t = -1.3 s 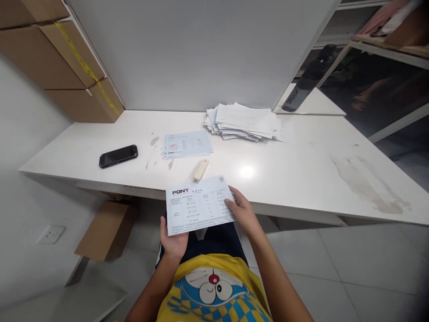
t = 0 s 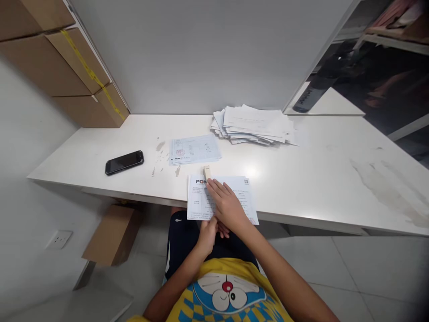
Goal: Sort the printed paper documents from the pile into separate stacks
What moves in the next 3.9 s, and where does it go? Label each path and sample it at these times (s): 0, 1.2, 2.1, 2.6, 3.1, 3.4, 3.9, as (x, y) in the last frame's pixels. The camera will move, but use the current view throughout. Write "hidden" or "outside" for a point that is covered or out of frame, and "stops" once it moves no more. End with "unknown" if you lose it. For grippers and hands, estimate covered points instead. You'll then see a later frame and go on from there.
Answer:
printed PONY document set: (222, 199) hidden (248, 119) stops
pale blue documents with red stamp: (195, 149) (195, 149) (195, 149) (201, 147) (202, 146) (202, 144) (198, 147)

